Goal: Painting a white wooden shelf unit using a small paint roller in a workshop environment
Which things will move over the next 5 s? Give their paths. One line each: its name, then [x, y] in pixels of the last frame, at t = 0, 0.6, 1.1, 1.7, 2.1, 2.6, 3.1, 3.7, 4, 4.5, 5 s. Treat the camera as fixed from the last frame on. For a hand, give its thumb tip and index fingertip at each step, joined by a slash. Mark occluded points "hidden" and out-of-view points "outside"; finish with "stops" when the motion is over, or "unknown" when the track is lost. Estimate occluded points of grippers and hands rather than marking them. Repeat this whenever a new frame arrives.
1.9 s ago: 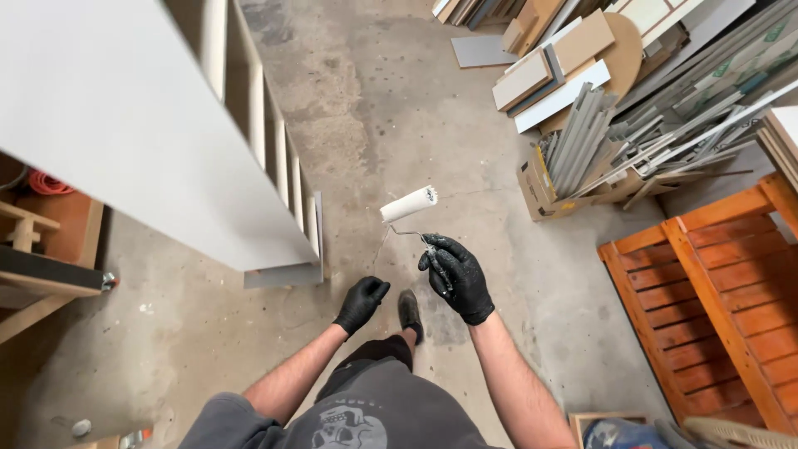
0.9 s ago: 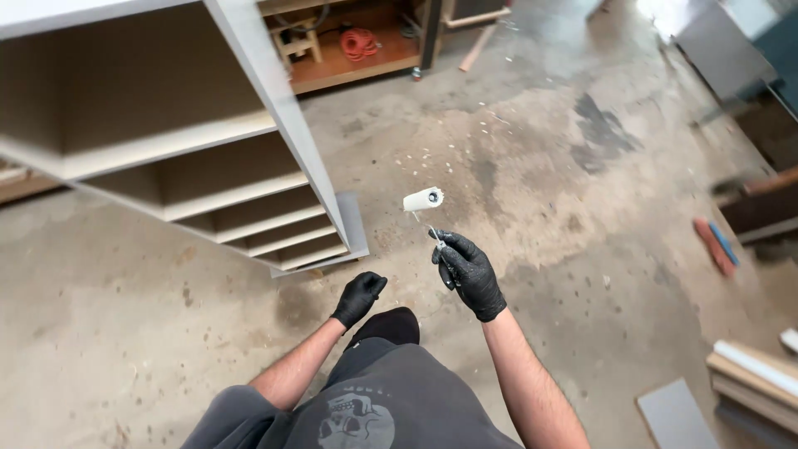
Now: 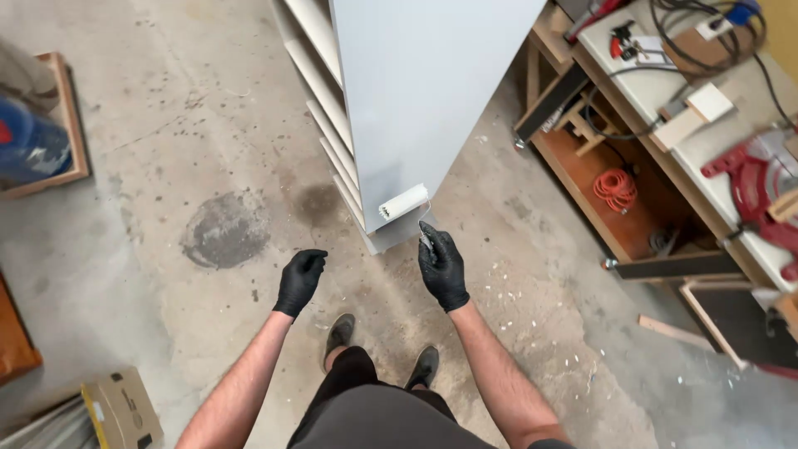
small white paint roller: [404, 203] [388, 193] [396, 165] [382, 169] [390, 168] [388, 171] [409, 186] [426, 179] [461, 131] [487, 114] [447, 183]
left hand: [322, 258]/[324, 251] [342, 193]/[349, 183] [350, 184]/[356, 180] [347, 182]/[354, 179] [347, 184]/[355, 182] [347, 185]/[355, 183] [347, 186]/[355, 183] [346, 185]/[354, 182] [345, 186]/[352, 183] [345, 186]/[351, 185] [342, 186]/[347, 188]
right hand: [423, 240]/[423, 220] [398, 219]/[398, 206] [405, 202]/[409, 189] [398, 204]/[397, 192] [397, 204]/[399, 193] [391, 210]/[395, 197] [417, 215]/[419, 203] [427, 209]/[432, 196] [468, 167]/[474, 152] [486, 154]/[494, 139] [448, 208]/[453, 197]

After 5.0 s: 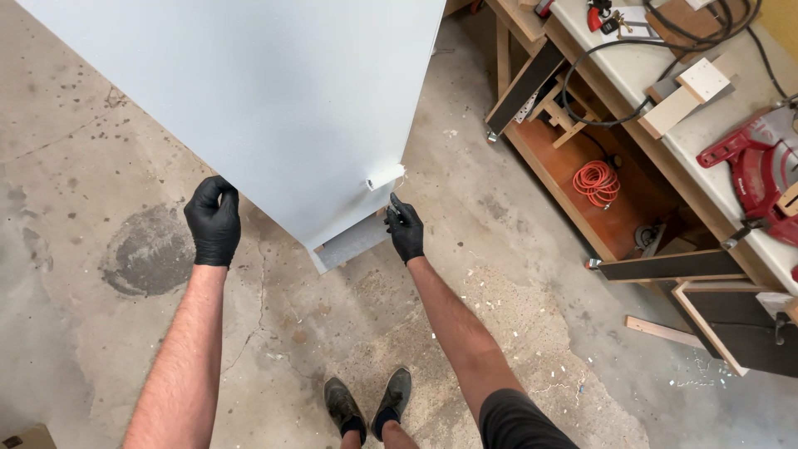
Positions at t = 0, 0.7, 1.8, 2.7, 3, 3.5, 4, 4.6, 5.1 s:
small white paint roller: [385, 177] [402, 152] [379, 197] [355, 176] [348, 213] [332, 202] [312, 182] [290, 202] [294, 216]
left hand: [230, 185]/[238, 188] [225, 197]/[231, 207] [233, 193]/[241, 189] [235, 195]/[246, 194] [234, 198]/[245, 194] [234, 196]/[244, 192] [231, 195]/[242, 191] stops
right hand: [388, 209]/[394, 194] [409, 189]/[410, 173] [384, 224]/[386, 212] [373, 202]/[369, 194] [355, 239]/[356, 230] [342, 230]/[342, 220] [336, 211]/[330, 201] [318, 227]/[310, 218] [314, 240]/[308, 236]

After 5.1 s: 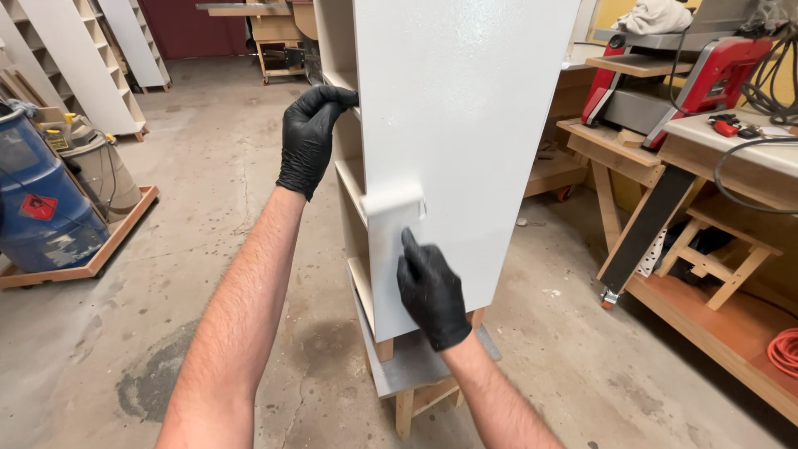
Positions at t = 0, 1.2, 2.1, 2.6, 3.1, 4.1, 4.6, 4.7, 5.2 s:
small white paint roller: [393, 200] [388, 299] [420, 235] [433, 255] [441, 292] [477, 278] [497, 244] [490, 285] [504, 249]
left hand: [341, 103]/[352, 97] [342, 99]/[351, 95] [338, 98]/[349, 94] [335, 104]/[345, 95] [327, 109]/[342, 96] [324, 162]/[319, 126] [345, 306]/[350, 288] [354, 321]/[359, 306] [354, 341]/[359, 325]
right hand: [406, 261]/[405, 230] [392, 351]/[395, 324] [433, 289]/[433, 261] [440, 306]/[445, 279] [443, 341]/[448, 317] [478, 322]/[484, 300] [504, 290]/[509, 267] [492, 327]/[498, 305] [509, 295]/[511, 275]

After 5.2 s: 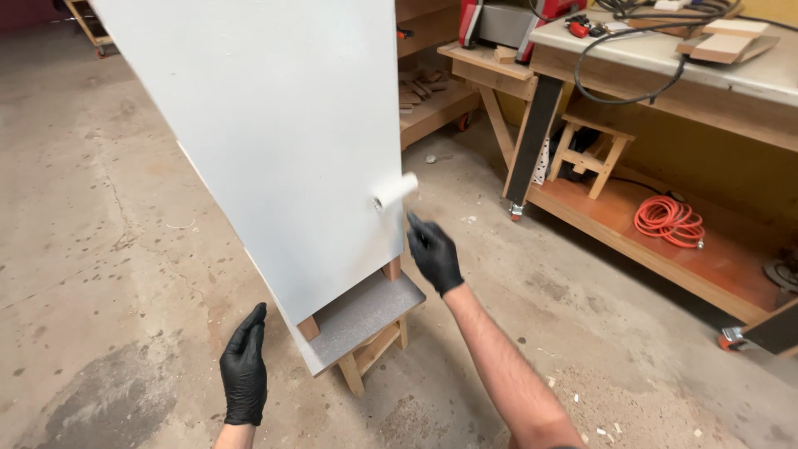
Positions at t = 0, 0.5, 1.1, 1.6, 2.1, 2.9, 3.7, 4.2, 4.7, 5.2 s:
small white paint roller: [395, 191] [393, 128] [381, 138] [330, 161] [308, 180] [316, 295] [321, 308] [332, 302] [333, 307] [367, 283]
left hand: [258, 328]/[260, 310] [265, 356]/[266, 335] [269, 358]/[270, 337] [264, 359]/[263, 338] [270, 354]/[269, 332] [261, 352]/[257, 333] [266, 353]/[261, 334] [268, 357]/[263, 338] stops
right hand: [410, 235]/[408, 215] [405, 184]/[406, 158] [385, 197]/[391, 173] [357, 215]/[347, 193] [331, 235]/[324, 210] [343, 337]/[329, 329] [345, 347]/[340, 331] [371, 294]/[360, 292] [373, 303]/[360, 297] [403, 283]/[394, 277]

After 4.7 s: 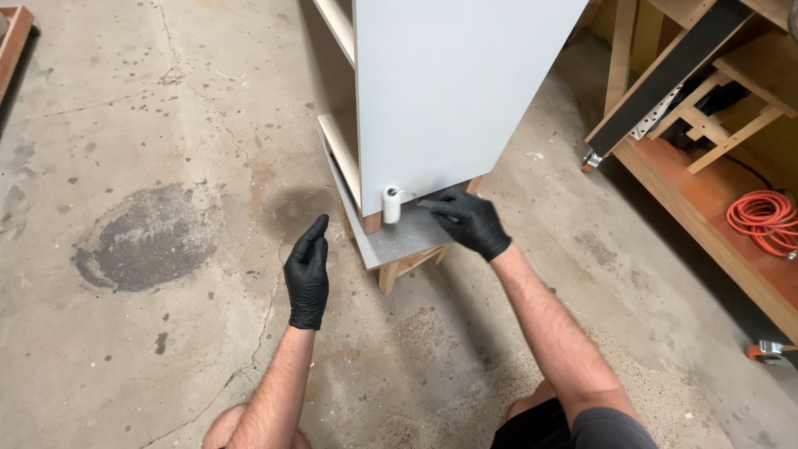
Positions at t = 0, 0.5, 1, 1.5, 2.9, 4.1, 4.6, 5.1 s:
small white paint roller: [391, 206] [432, 192] [428, 196] [465, 181] [477, 168] [475, 176] [476, 174] [518, 100]
right hand: [433, 214]/[422, 204] [470, 203]/[463, 193] [463, 203]/[457, 197] [498, 192]/[494, 180] [483, 204]/[486, 192] [485, 212]/[485, 203] [484, 210]/[486, 199] [524, 149]/[529, 134]

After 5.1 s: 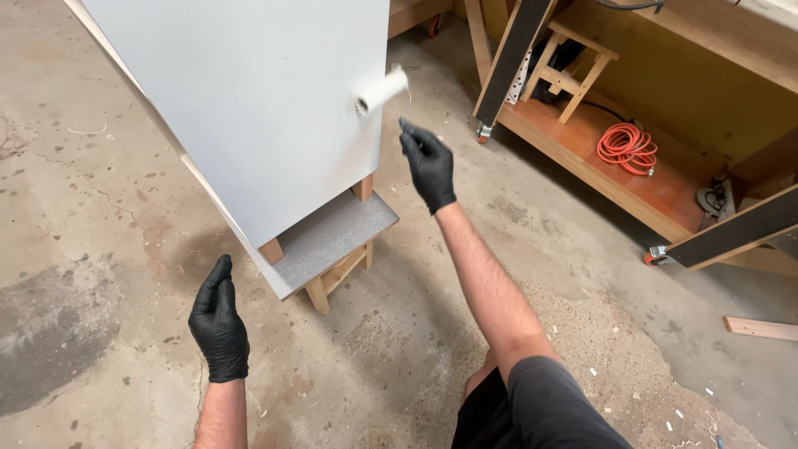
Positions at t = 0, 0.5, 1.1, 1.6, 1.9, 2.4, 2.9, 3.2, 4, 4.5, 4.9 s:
small white paint roller: [382, 92] [384, 162] [353, 166] [337, 179] [289, 213] [301, 218] [328, 214] [274, 213] [182, 83] hidden hidden
left hand: [225, 283]/[223, 262] [224, 283]/[216, 264] [223, 285]/[213, 265] [221, 288]/[213, 267] [222, 285]/[214, 267] [225, 285]/[217, 265] [216, 288]/[208, 270] [210, 291]/[202, 271] [131, 202]/[121, 172] unknown
right hand: [402, 138]/[403, 122] [413, 186]/[413, 173] [395, 175]/[386, 168] [380, 185]/[369, 180] [340, 210]/[323, 207] [344, 212]/[329, 208] [361, 240]/[356, 229] [293, 250]/[291, 235] [232, 163]/[224, 129] unknown

